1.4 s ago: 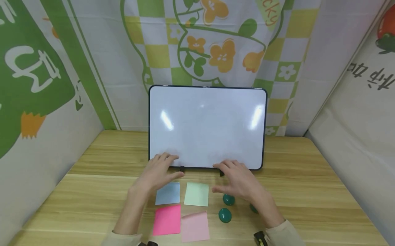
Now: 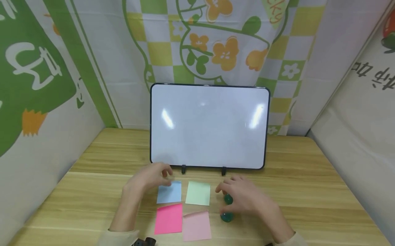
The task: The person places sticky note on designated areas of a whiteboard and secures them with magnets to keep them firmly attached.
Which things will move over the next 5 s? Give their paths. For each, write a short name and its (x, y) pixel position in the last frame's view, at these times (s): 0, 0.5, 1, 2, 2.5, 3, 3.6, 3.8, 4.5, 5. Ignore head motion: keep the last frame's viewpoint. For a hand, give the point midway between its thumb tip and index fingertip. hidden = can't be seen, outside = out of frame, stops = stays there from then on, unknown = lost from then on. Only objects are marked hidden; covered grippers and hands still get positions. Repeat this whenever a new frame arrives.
blue sticky note: (170, 193) (170, 193) (170, 193) (168, 192) (169, 190) (172, 184) (175, 171) (176, 168) (179, 145) (176, 136)
left hand: (167, 179) (164, 181) (158, 182) (156, 180) (158, 178) (160, 173) (163, 161) (164, 158) (168, 137) (166, 128)
right hand: (212, 199) (215, 208) (217, 214) stops

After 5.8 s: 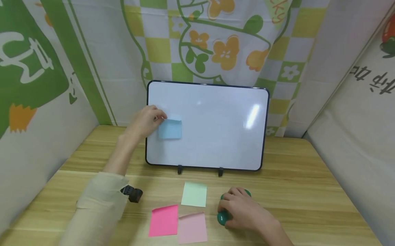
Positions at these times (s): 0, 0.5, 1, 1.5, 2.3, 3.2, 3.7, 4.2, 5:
round green magnet: (223, 218) (223, 217) (220, 211) (217, 196) (202, 165) (187, 142) (183, 136) (177, 130) (173, 123)
right hand: (216, 217) (216, 217) (213, 209) (211, 194) (196, 165) (182, 143) (178, 137) (172, 131) (167, 123)

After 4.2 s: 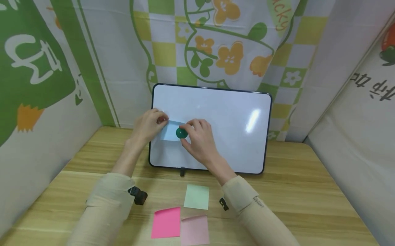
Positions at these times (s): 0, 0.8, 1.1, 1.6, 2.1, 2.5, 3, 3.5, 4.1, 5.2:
round green magnet: (181, 133) (177, 125) (174, 124) stops
left hand: (163, 121) (162, 121) (161, 121) (161, 122) (161, 121) (161, 121) (163, 121) (164, 123) (170, 131) (182, 151)
right hand: (177, 133) (172, 125) (169, 123) (168, 122) (169, 121) (169, 121) (171, 125) (175, 127) (183, 133) (204, 152)

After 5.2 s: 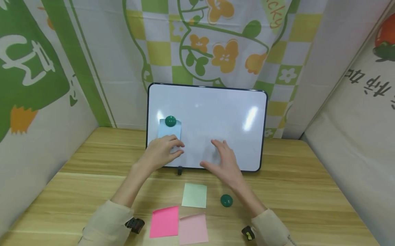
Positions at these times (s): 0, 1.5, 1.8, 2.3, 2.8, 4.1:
left hand: (179, 150) (190, 173) (192, 176) (190, 180) (188, 182) (185, 184)
right hand: (201, 151) (217, 182) (218, 187) (219, 192) (219, 194) (219, 198)

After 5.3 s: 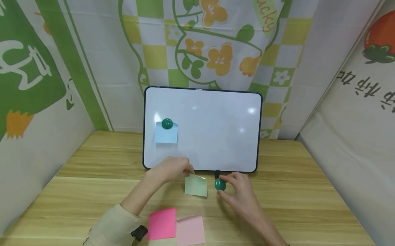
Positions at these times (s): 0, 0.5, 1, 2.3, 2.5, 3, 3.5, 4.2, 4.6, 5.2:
light green sticky note: (196, 186) (198, 176) (199, 164) (195, 144) (195, 140) (193, 135) stops
round green magnet: (220, 184) (216, 180) (214, 172) (204, 150) (203, 152) (202, 151) (200, 144) (197, 132) (196, 128) (195, 127)
left hand: (186, 174) (187, 167) (188, 155) (186, 136) (185, 131) (184, 125) stops
right hand: (214, 184) (209, 179) (206, 171) (198, 150) (197, 152) (197, 150) (194, 143) (192, 131) (190, 128) (190, 126)

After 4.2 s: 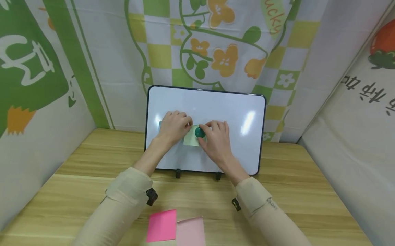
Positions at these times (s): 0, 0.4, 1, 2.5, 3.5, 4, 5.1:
left hand: (186, 125) (186, 125) (186, 125) (182, 130) (180, 145) (179, 153) (169, 182)
right hand: (195, 132) (193, 128) (193, 127) (200, 135) (210, 147) (215, 154) (222, 163)

